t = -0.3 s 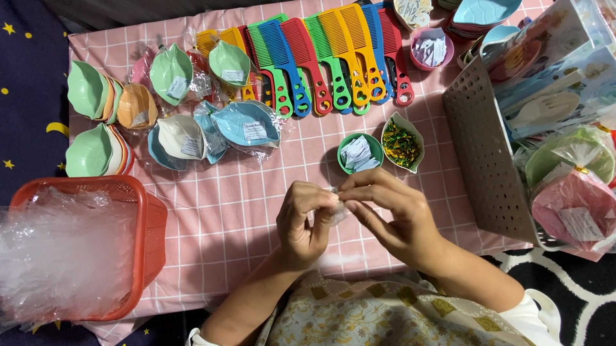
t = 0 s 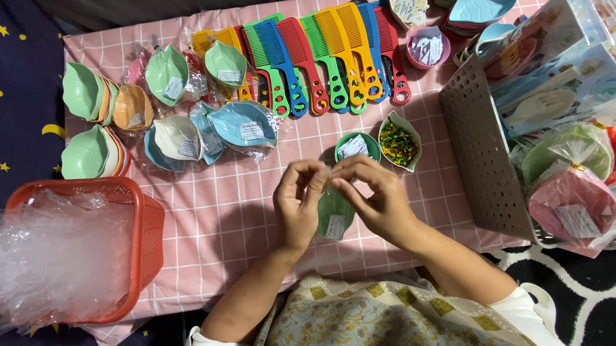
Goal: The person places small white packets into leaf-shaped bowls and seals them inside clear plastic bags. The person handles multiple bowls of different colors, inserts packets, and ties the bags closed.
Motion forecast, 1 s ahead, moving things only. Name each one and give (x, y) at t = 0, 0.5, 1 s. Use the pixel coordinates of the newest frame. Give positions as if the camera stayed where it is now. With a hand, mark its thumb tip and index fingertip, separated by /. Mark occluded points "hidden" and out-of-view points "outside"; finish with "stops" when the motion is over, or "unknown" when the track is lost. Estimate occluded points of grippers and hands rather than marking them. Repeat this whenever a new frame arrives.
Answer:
green leaf-shaped bowl in clear plastic bag: (333, 211) (311, 206) hidden
left hand: (322, 170)/(321, 164) (312, 208)/(285, 177) (325, 221)/(309, 184)
right hand: (333, 180)/(328, 180) (314, 175)/(316, 175) (316, 211)/(311, 191)

